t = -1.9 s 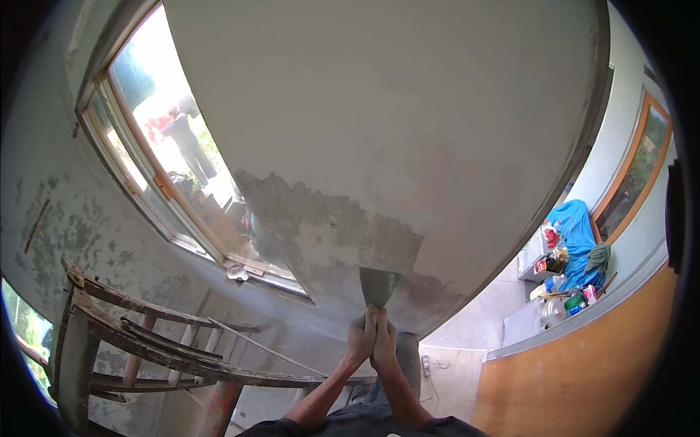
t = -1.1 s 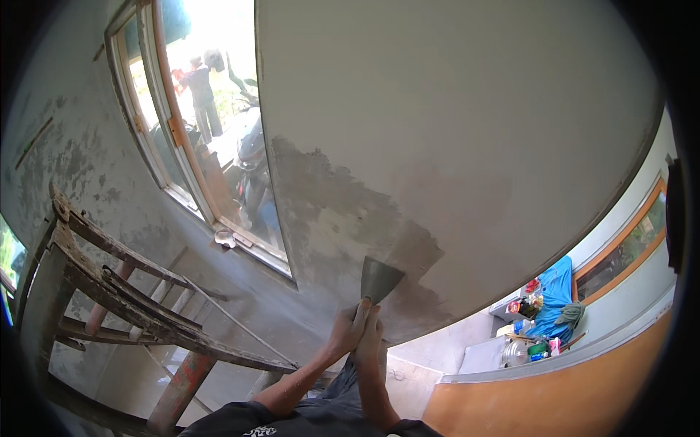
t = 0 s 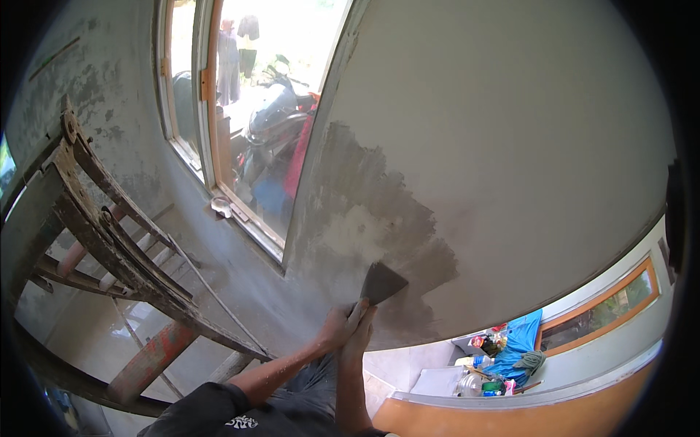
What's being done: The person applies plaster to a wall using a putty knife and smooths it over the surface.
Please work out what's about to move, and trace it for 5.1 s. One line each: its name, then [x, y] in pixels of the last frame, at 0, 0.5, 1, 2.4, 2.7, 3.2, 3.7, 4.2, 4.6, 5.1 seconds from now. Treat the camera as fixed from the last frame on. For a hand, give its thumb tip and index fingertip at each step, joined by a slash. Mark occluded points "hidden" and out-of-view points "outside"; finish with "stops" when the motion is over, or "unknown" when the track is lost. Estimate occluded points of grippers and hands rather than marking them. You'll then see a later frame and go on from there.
metal putty knife: [378, 288] [384, 285] [379, 291] [371, 288] [376, 282] [374, 279] [360, 284] [362, 279] [360, 271] [372, 261]
left hand: [363, 306]/[361, 318] [369, 301]/[367, 316] [362, 309]/[359, 322] [358, 302]/[355, 315] [364, 294]/[360, 308] [365, 289]/[362, 301] [349, 296]/[345, 314] [351, 291]/[350, 305] [352, 286]/[354, 304] [358, 276]/[356, 293]
right hand: [377, 308]/[352, 309] [383, 306]/[359, 303] [371, 317]/[347, 310] [368, 309]/[348, 307] [370, 303]/[349, 303] [371, 299]/[349, 299] [360, 303]/[340, 301] [360, 300]/[342, 298] [358, 293]/[340, 290] [366, 285]/[347, 284]

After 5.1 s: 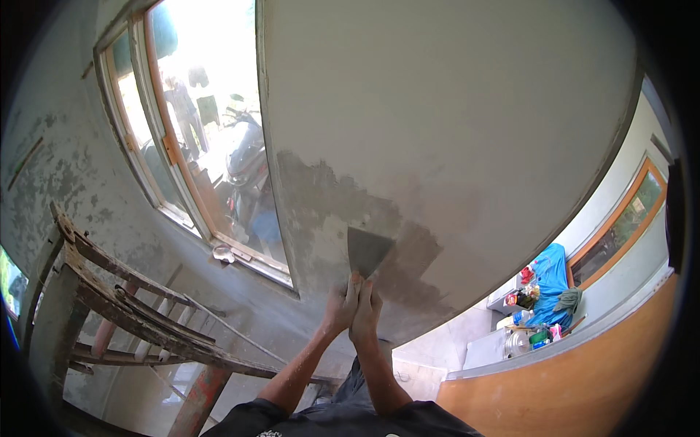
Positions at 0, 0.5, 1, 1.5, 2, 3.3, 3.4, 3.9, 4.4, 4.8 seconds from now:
metal putty knife: [365, 260] [370, 285] [373, 256] [373, 264] [372, 265] [354, 249] [355, 243] [353, 232] [350, 241] [352, 238]
left hand: [356, 278]/[362, 295] [363, 300]/[368, 315] [362, 279]/[368, 291] [361, 286]/[368, 296] [364, 286]/[368, 298] [345, 271]/[353, 292] [345, 263]/[356, 286] [342, 254]/[351, 280] [341, 262]/[348, 283] [342, 260]/[350, 279]
right hand: [367, 284]/[350, 289] [373, 304]/[356, 308] [375, 284]/[356, 288] [374, 291]/[354, 295] [377, 288]/[355, 293] [361, 275]/[337, 282] [362, 268]/[338, 275] [356, 260]/[335, 265] [356, 265]/[333, 268] [357, 264]/[334, 273]

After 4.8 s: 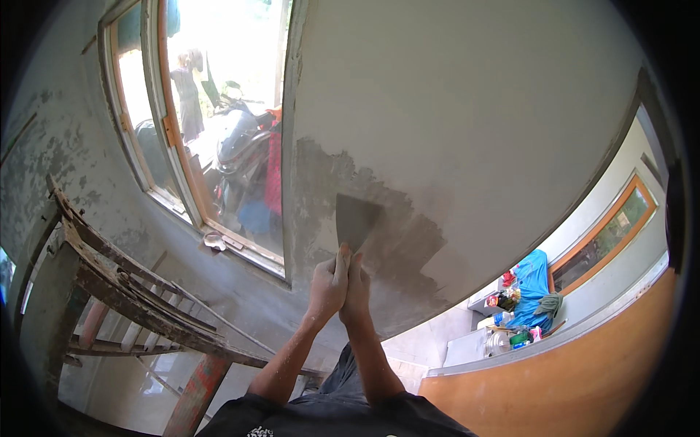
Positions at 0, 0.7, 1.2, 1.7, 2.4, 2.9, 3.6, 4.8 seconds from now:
metal putty knife: [353, 229] [359, 261] [362, 259] [360, 269] [362, 243] [351, 265] [338, 319] [367, 270]
left hand: [344, 250]/[349, 269] [353, 277]/[356, 288] [353, 278]/[356, 289] [350, 287]/[350, 302] [350, 268]/[352, 279] [341, 287]/[341, 295] [326, 331]/[335, 351] [353, 290]/[362, 298]
right hand: [357, 254]/[333, 262] [363, 281]/[345, 287] [363, 280]/[341, 286] [359, 291]/[340, 295] [351, 264]/[338, 276] [337, 281]/[326, 290] [339, 337]/[326, 341] [364, 290]/[346, 296]

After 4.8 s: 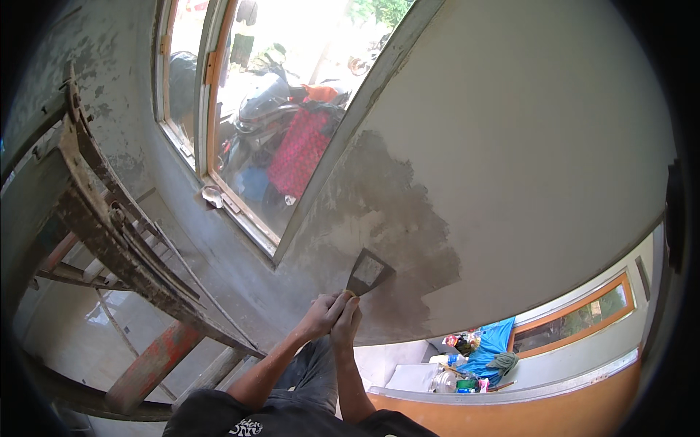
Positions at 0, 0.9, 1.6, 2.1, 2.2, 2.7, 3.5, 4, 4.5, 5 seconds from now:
metal putty knife: [363, 279] [357, 280] [361, 275] [375, 270] [366, 278] [374, 269] [381, 258] [374, 257] [365, 268] [356, 274]
left hand: [345, 294]/[349, 304] [339, 293]/[339, 304] [340, 285]/[341, 289] [353, 285]/[357, 291] [350, 290]/[353, 295] [352, 285]/[351, 298] [357, 282]/[357, 290] [353, 280]/[352, 297] [346, 283]/[348, 301] [339, 287]/[341, 304]
right hand: [355, 297]/[333, 297] [349, 298]/[323, 299] [350, 288]/[325, 290] [361, 290]/[336, 291] [360, 295]/[336, 297] [364, 289]/[339, 294] [370, 279]/[344, 286] [365, 280]/[343, 287] [358, 286]/[336, 291] [351, 290]/[332, 296]

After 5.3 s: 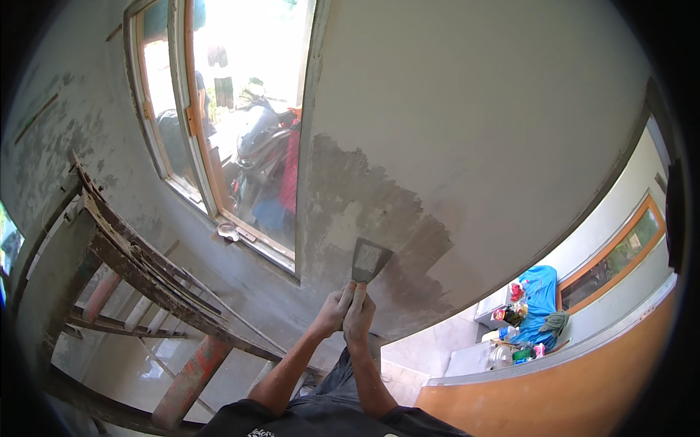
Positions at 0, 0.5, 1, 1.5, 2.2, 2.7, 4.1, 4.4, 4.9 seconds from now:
metal putty knife: [366, 267] [340, 311] [326, 330] [335, 327] [347, 278] [348, 279] [337, 279] [335, 280] [336, 271]
left hand: [352, 285]/[361, 301] [331, 324]/[337, 336] [315, 344]/[325, 359] [324, 341]/[332, 353] [336, 290]/[340, 301] [338, 293]/[342, 303] [327, 291]/[330, 305] [326, 290]/[329, 305] [325, 284]/[329, 299]
right hand: [362, 285]/[348, 295] [339, 323]/[329, 329] [324, 344]/[315, 350] [334, 341]/[320, 345] [344, 291]/[333, 294] [345, 292]/[334, 297] [336, 292]/[326, 295] [334, 291]/[324, 295] [333, 286]/[323, 290]

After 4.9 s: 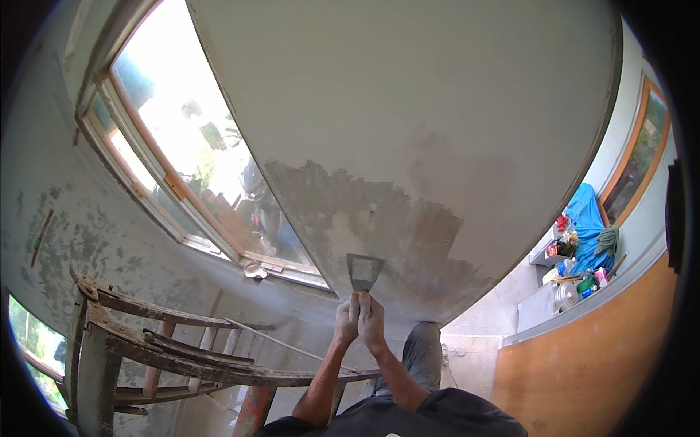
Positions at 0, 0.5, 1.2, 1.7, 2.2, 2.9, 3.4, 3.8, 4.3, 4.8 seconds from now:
metal putty knife: [363, 277] [365, 281] [367, 277] [366, 281] [363, 277] [359, 284] [352, 276] [348, 278] [344, 281] [357, 294]
left hand: [356, 295]/[366, 307] [357, 295]/[368, 308] [360, 295]/[372, 309] [358, 295]/[372, 308] [356, 295]/[370, 311] [351, 297]/[365, 309] [343, 290]/[359, 304] [341, 291]/[358, 304] [338, 297]/[353, 309] [348, 310]/[365, 327]
right hand: [364, 295]/[356, 301] [366, 295]/[358, 299] [368, 294]/[361, 299] [370, 294]/[363, 298] [365, 294]/[359, 300] [358, 296]/[354, 300] [351, 290]/[347, 295] [349, 290]/[345, 295] [345, 296]/[341, 303] [356, 310]/[356, 318]

